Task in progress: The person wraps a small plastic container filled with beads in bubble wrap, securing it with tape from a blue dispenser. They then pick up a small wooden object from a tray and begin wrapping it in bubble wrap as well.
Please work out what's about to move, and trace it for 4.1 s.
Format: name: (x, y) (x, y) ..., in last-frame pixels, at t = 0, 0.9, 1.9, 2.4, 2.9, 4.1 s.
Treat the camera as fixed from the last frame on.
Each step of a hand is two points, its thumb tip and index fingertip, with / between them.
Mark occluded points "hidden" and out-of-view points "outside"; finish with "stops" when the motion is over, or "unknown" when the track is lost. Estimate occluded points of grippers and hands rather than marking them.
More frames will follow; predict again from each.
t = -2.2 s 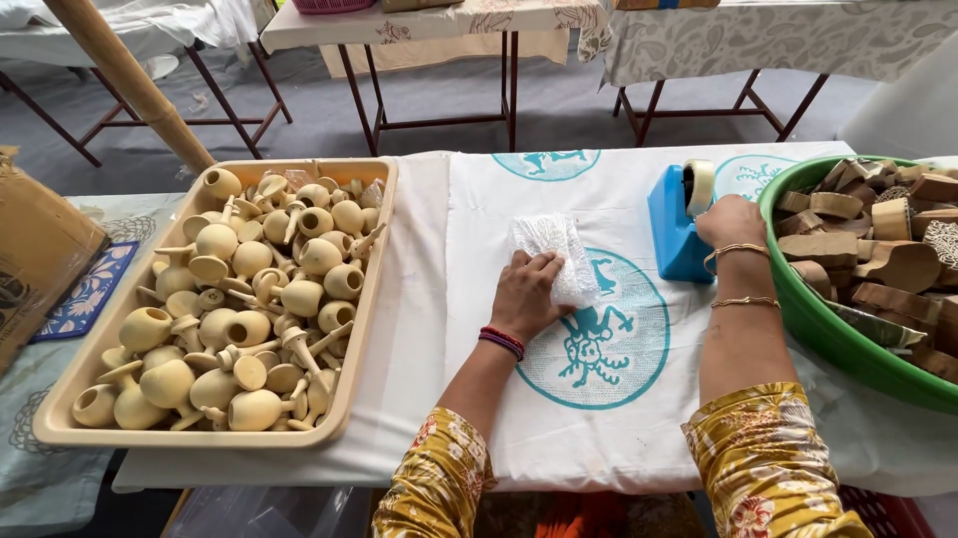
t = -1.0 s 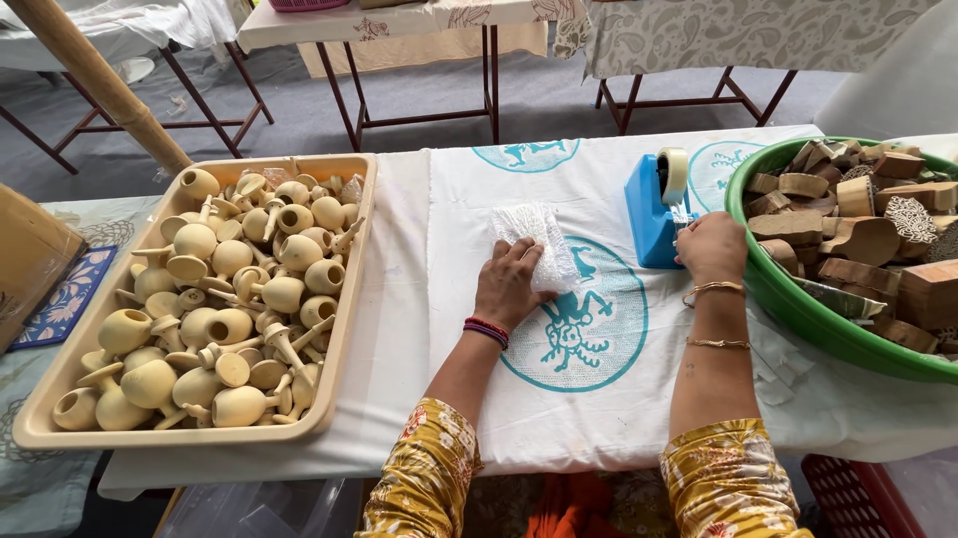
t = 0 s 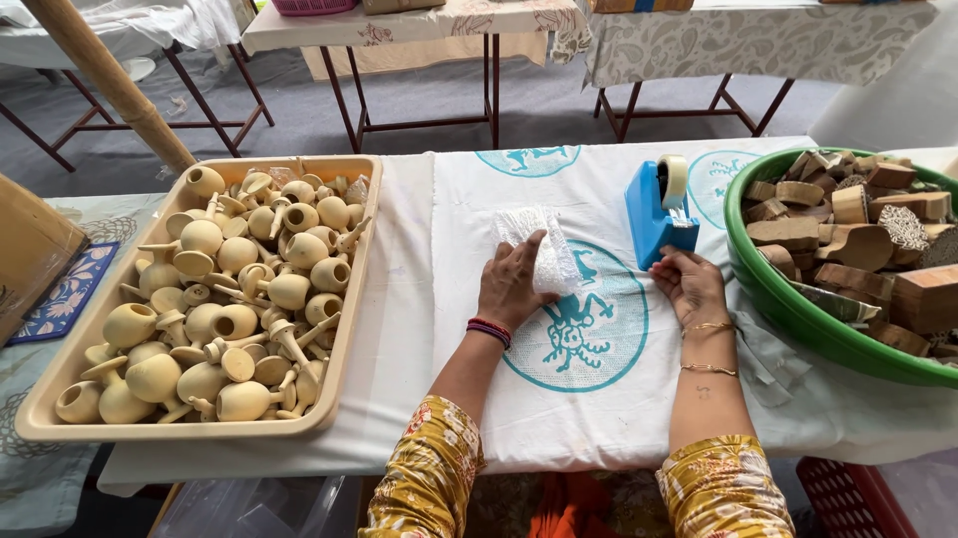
clear plastic container: (539, 250) (543, 245) (547, 250) (525, 237) (529, 247) (530, 247)
left hand: (559, 304)/(542, 230) (530, 250)/(527, 221) (576, 323)/(549, 245) (540, 256)/(502, 217) (468, 239)/(498, 237) (454, 225)/(465, 229)
right hand: (671, 244)/(670, 251) (550, 244)/(559, 220) (576, 248)/(574, 237) (585, 226)/(571, 218) (580, 219)/(571, 204) (581, 227)/(568, 224)

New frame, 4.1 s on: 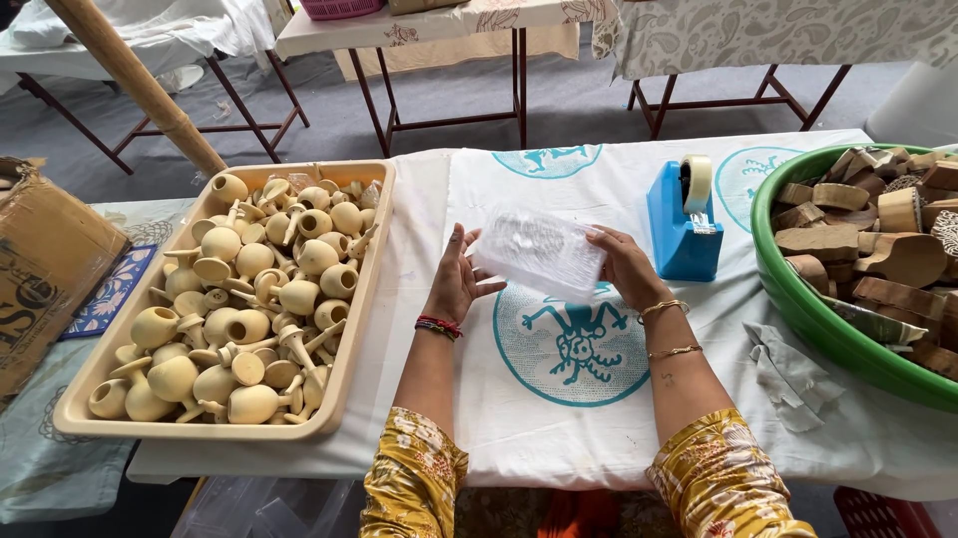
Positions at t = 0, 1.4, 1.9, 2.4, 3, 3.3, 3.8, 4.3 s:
clear plastic container: (539, 251) (533, 262) (529, 269) (542, 267) (540, 269) (544, 273) (536, 255) (490, 183)
left hand: (458, 230)/(474, 232) (492, 239)/(482, 225) (483, 247)/(490, 232) (501, 251)/(489, 245) (499, 252)/(491, 240) (499, 251)/(500, 253) (476, 243)/(482, 249) (508, 292)/(481, 260)
right hand: (590, 232)/(580, 227) (579, 241)/(570, 224) (585, 234)/(571, 241) (586, 235)/(571, 233) (589, 235)/(576, 238) (584, 237)/(569, 239) (579, 239)/(573, 241) (533, 170)/(530, 182)

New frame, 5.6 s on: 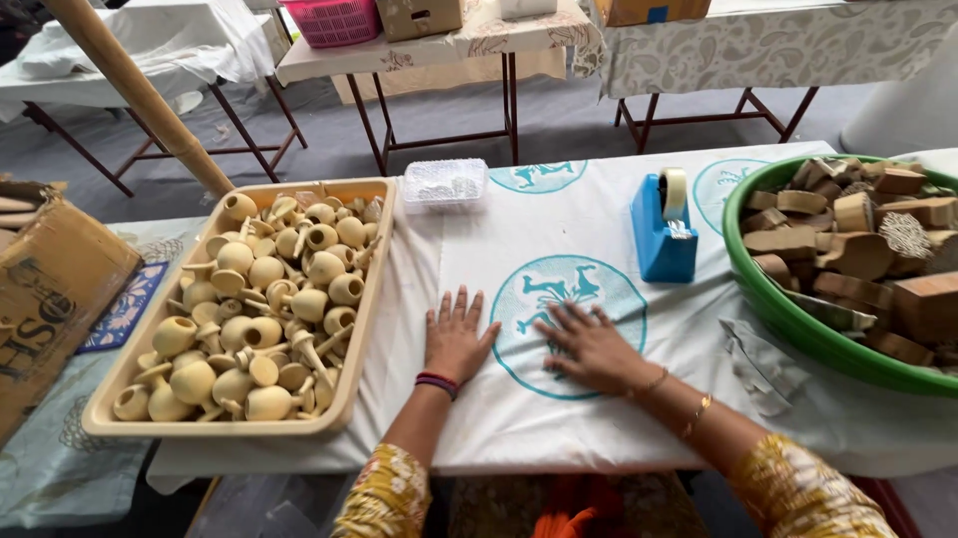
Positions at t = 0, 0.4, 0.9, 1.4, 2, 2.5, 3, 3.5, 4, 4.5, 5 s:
grey-white cloth rag: (760, 366) (760, 366) (724, 335) (523, 301) (517, 366) (526, 365) (536, 310) (539, 274) (523, 276) (488, 266) (494, 289)
round wooden goblet: hidden hidden hidden hidden hidden (341, 293) (341, 293) (341, 293) (344, 287) (341, 289) (438, 238)
small wooden peg: hidden hidden hidden hidden hidden (364, 258) (364, 258) (369, 220) hidden hidden hidden
left hand: (496, 325)/(476, 292) (579, 321)/(570, 291) (518, 371)/(494, 330) (477, 411)/(450, 368) (551, 283)/(552, 267) (524, 266)/(530, 259) (547, 299)/(560, 279) (539, 270)/(538, 256) (526, 256)/(527, 251) (497, 251)/(496, 246) (490, 247)/(493, 243)
right hand: (545, 364)/(536, 321) outside/(484, 469) (699, 358)/(703, 324) (519, 348)/(513, 314) (525, 400)/(511, 388) (572, 353)/(562, 313) (508, 251)/(482, 238) (393, 225)/(395, 220) (348, 289)/(354, 256) (341, 291)/(346, 264) (440, 220)/(442, 224)

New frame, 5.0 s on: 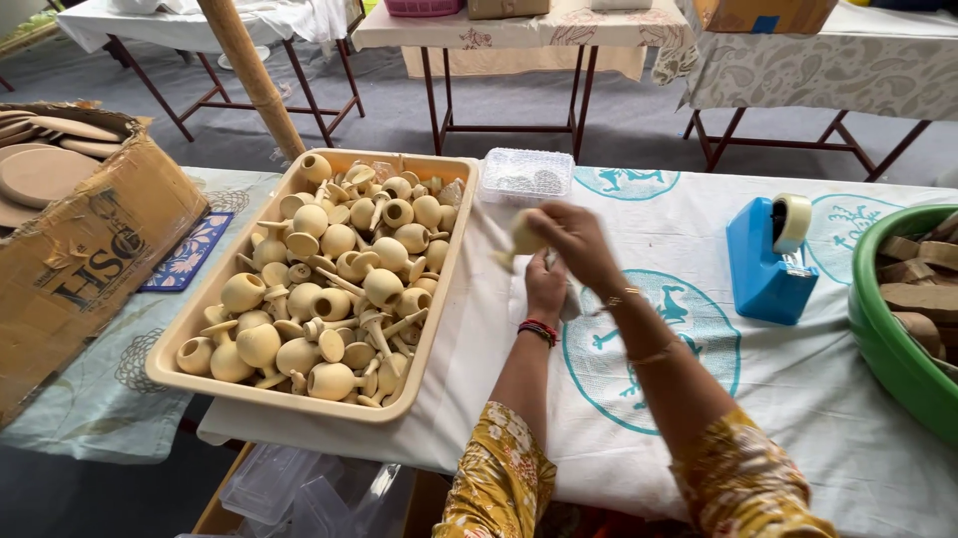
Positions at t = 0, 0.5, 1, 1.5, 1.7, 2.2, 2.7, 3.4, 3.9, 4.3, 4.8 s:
grey-white cloth rag: (567, 296) (574, 283) (584, 291) (640, 277) (654, 276) (556, 262) (620, 286) (655, 281) (617, 298) (669, 297) (609, 283)
round wooden goblet: (525, 235) (616, 297) (578, 274) (641, 271) (648, 272) (579, 262) (622, 278) (622, 289) (623, 296) (635, 274) (620, 291)
left hand: (563, 250)/(566, 245) (569, 252)/(570, 250) (594, 261)/(574, 260) (642, 279)/(644, 273) (653, 293)/(657, 277) (549, 240)/(547, 238) (609, 276)/(602, 266) (649, 283)/(637, 273) (612, 262)/(635, 291) (657, 280)/(647, 253) (599, 259)/(627, 287)
right hand: (532, 217)/(529, 220) (639, 276)/(633, 270) (604, 278)/(605, 260) (660, 246)/(640, 245) (654, 257)/(635, 264) (595, 284)/(608, 262) (625, 275)/(624, 260) (635, 268)/(618, 264) (638, 272)/(624, 263) (643, 266)/(627, 264) (630, 267)/(617, 269)

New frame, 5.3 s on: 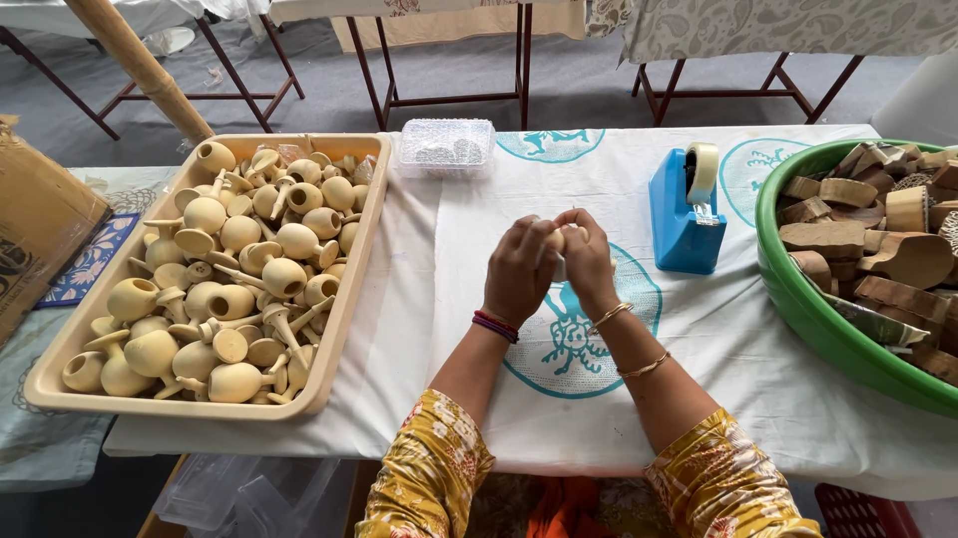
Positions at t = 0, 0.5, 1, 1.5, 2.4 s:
grey-white cloth rag: (557, 269) (516, 263) (557, 257) (518, 242) (492, 229)
round wooden goblet: (555, 241) (536, 271) (553, 239) (544, 240) (511, 249)
left hand: (553, 241)/(550, 223) (523, 228)/(547, 257) (560, 243)/(554, 218) (503, 222)/(521, 223) (517, 234)/(508, 206)
right hand: (566, 227)/(551, 226) (537, 236)/(525, 223) (564, 223)/(552, 229) (560, 219)/(545, 232) (510, 279)/(506, 278)

